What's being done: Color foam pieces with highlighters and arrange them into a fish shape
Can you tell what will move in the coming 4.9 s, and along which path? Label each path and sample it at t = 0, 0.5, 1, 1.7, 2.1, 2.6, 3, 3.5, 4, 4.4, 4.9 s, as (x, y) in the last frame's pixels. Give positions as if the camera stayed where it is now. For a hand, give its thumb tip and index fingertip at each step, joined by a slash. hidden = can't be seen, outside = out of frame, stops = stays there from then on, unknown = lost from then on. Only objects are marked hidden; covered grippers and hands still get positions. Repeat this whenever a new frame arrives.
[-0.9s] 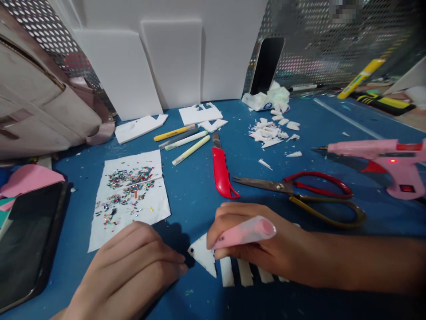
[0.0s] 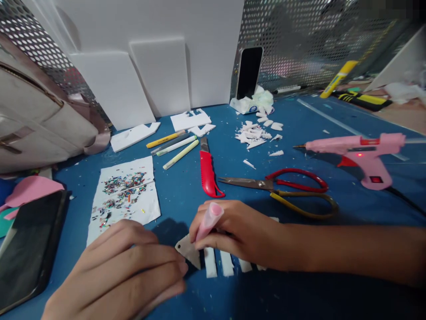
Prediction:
pink highlighter: (208, 223) (217, 221) stops

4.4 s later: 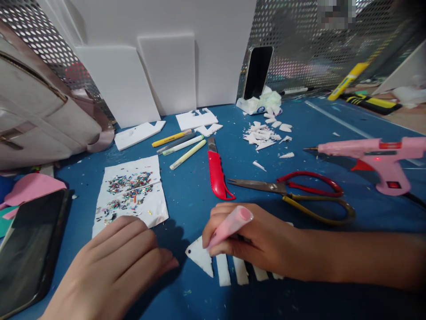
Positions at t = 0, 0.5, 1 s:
left hand: (167, 257)/(168, 265) (179, 259)/(170, 271) (181, 260)/(162, 258)

